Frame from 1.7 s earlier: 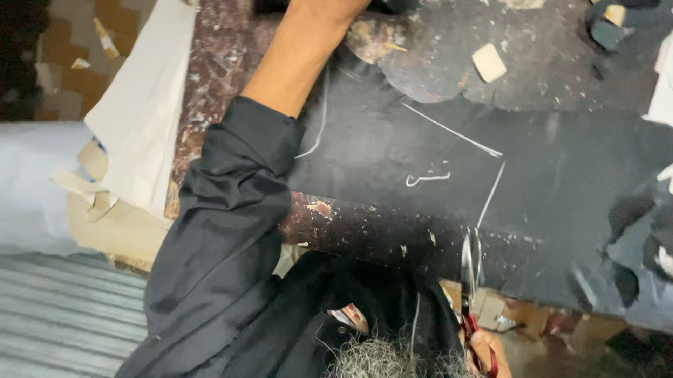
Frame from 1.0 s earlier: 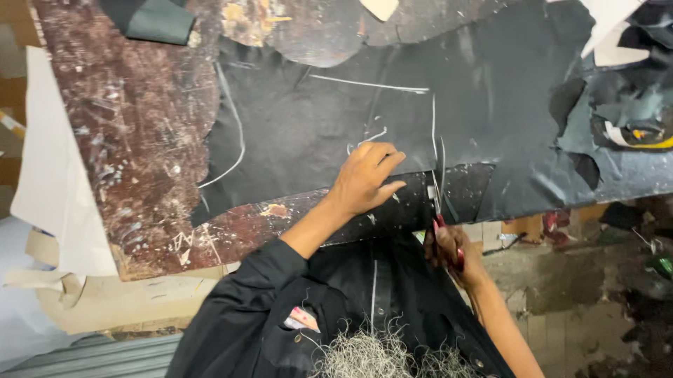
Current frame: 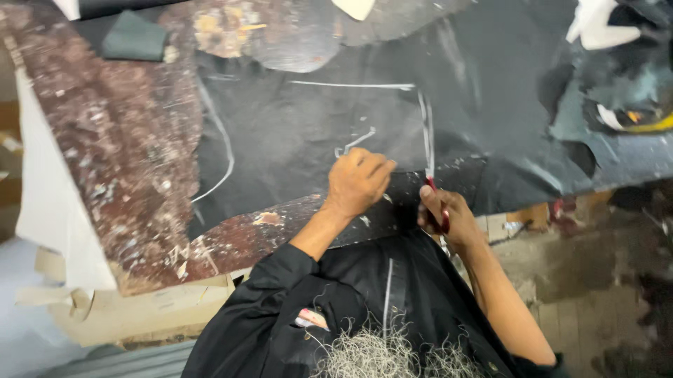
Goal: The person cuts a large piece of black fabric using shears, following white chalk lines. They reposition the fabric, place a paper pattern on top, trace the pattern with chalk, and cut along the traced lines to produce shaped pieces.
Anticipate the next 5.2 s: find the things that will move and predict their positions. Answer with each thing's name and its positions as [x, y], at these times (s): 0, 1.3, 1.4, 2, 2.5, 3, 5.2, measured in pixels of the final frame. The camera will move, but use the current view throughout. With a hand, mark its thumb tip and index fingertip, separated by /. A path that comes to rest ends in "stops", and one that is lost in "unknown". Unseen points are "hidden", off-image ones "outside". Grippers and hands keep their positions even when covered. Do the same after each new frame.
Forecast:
red-handled shears: [430, 176] [490, 145] [492, 148] [478, 155] [489, 152] [500, 98] hidden
large black fabric piece: [394, 121] [343, 139] stops
left hand: [386, 173]/[392, 162] [328, 122]/[273, 84] [369, 148]/[326, 98] [352, 126]/[292, 88] [221, 162]/[162, 155] outside [181, 186]/outside
right hand: [429, 191]/[426, 212] [524, 151]/[515, 175] [529, 151]/[517, 175] [521, 158]/[507, 183] [531, 153]/[515, 165] [510, 129]/[536, 126] unknown

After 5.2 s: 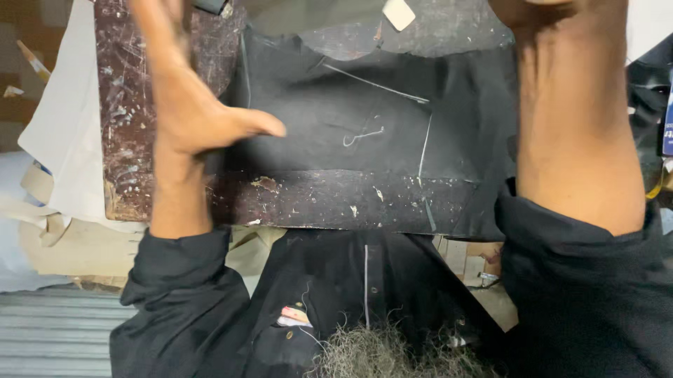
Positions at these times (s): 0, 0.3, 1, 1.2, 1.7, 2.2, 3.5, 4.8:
large black fabric piece: [400, 131] [400, 131] [400, 131] [400, 131] [456, 133] [464, 111] [441, 99] [428, 132]
white paper pattern: hidden [401, 24] [359, 115] [361, 117] [356, 118] [349, 109] [328, 103] [331, 114]
left hand: [273, 112]/outside [271, 61]/[275, 55] [316, 147]/[318, 135] [315, 145]/[320, 133] [332, 162]/[319, 138] [397, 158]/[402, 118] [391, 139]/[394, 97] [369, 151]/[381, 106]

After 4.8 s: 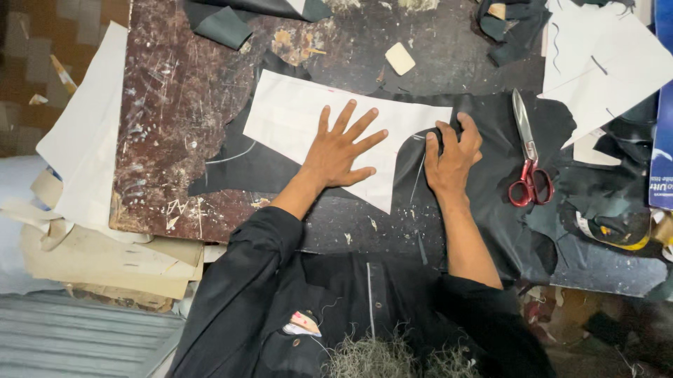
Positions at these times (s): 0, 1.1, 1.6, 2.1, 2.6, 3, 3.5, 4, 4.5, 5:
large black fabric piece: [412, 168] [412, 168] [412, 168] [412, 168] [447, 169] [432, 152] stops
white paper pattern: [342, 131] [342, 128] [349, 132] [349, 127] [349, 130] [345, 118] [347, 117] [348, 117] [354, 118] [341, 122]
square tailor's chalk: [400, 59] [400, 59] [400, 59] [400, 59] [400, 59] [400, 59] [400, 59] [400, 59] [401, 62] [502, 110]
left hand: [374, 170]/[387, 129] [375, 175]/[386, 132] [364, 155]/[362, 110] [365, 158]/[364, 107] [364, 159]/[362, 111] [374, 162]/[372, 113] [375, 162]/[370, 114] [378, 162]/[374, 113] [378, 154]/[376, 115] [382, 129]/[399, 112]
right hand: [430, 137]/[439, 122] [388, 159]/[401, 127] [394, 160]/[408, 128] [393, 157]/[407, 126] [482, 144]/[486, 130] [430, 117]/[434, 104] [432, 112]/[435, 100] [440, 105]/[443, 93] [405, 74]/[415, 63] [501, 107]/[498, 99]

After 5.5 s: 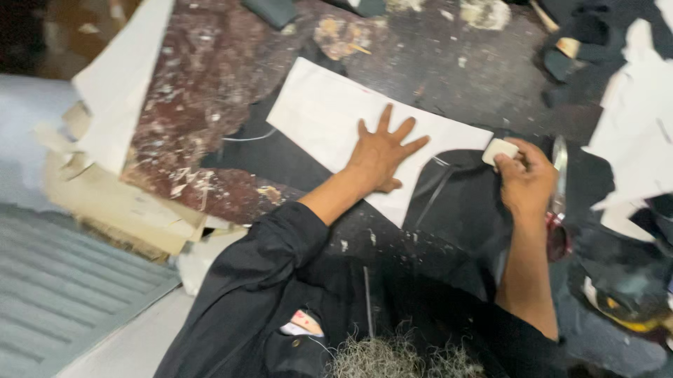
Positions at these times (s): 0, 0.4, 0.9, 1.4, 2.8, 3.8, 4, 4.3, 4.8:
white paper pattern: [368, 128] [361, 133] [373, 133] [376, 135] [353, 132] [382, 143] [383, 143] [386, 139] [408, 166]
square tailor's chalk: [500, 152] [504, 160] [513, 168] [497, 166] [487, 125] [460, 176] [450, 190] [440, 230] [424, 266]
left hand: [395, 191]/[431, 138] [392, 190]/[427, 141] [413, 192]/[432, 143] [416, 192]/[438, 144] [395, 185]/[454, 138] [421, 209]/[475, 146] [425, 212]/[481, 144] [424, 210]/[485, 144] [409, 154]/[419, 134]
right hand: [500, 157]/[508, 143] [503, 163]/[513, 151] [511, 172]/[522, 163] [498, 169]/[504, 158] [483, 136]/[501, 115] [458, 177]/[475, 165] [449, 196]/[461, 177] [437, 236]/[447, 218] [427, 275]/[438, 265]

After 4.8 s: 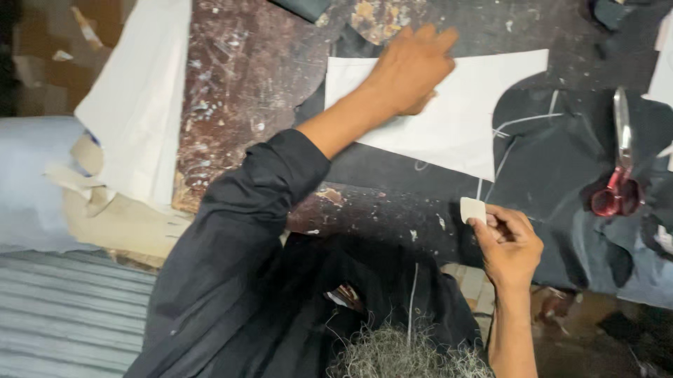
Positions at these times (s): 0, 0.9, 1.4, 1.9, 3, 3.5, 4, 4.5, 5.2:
red-handled shears: [621, 166] [621, 166] [621, 166] [621, 166] [621, 166] [621, 166] [626, 165] [534, 279] [431, 245]
large black fabric piece: [515, 163] [515, 163] [515, 163] [515, 163] [515, 163] [515, 163] [515, 163] [449, 184] [418, 180]
white paper pattern: [436, 113] [380, 101] [384, 96] [433, 116] [433, 119] [375, 71] [451, 21] [451, 36] [451, 36]
square tailor's chalk: [473, 210] [495, 209] [481, 200] [435, 195] [475, 205] [506, 237] stops
left hand: [435, 100]/[443, 77] [390, 153]/[413, 109] [406, 149]/[426, 105] [386, 135]/[435, 116] [407, 103]/[442, 107] [383, 103]/[405, 56] [428, 40]/[437, 12] [400, 219]/[401, 212] [394, 209]/[393, 206]
right hand: [477, 218]/[487, 206] [493, 211]/[500, 205] [481, 205]/[488, 200] [440, 199]/[444, 191] [479, 214]/[480, 205] [562, 201]/[566, 191] [567, 208]/[566, 198] [534, 294]/[539, 301] [470, 253]/[480, 258]

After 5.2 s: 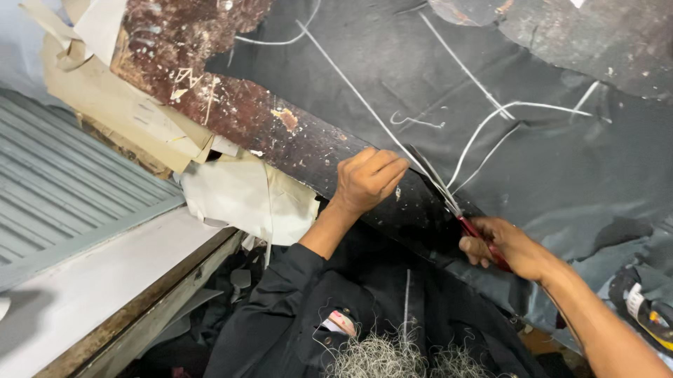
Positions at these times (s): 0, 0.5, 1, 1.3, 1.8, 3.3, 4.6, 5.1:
red-handled shears: [455, 208] [431, 193] [309, 103] [247, 71] outside [386, 131] [615, 284] [646, 256]
large black fabric piece: [463, 131] [453, 131] [446, 112] [443, 110] [440, 87] [473, 133] [510, 138] [514, 147]
triangular black fabric offcut: hidden hidden hidden hidden hidden [259, 92] [240, 67] [240, 67]
left hand: [405, 165]/[407, 161] [402, 164]/[404, 162] [398, 167]/[400, 163] [396, 169]/[400, 166] [399, 163]/[396, 167] [219, 47]/[208, 40] [443, 188]/[462, 157] [452, 157]/[459, 150]
right hand: [461, 242]/[467, 250] [450, 239]/[472, 253] [427, 194]/[443, 212] [412, 175]/[425, 192] [384, 132]/[403, 157] [415, 172]/[424, 194] [445, 218]/[435, 242] [456, 194]/[436, 215]

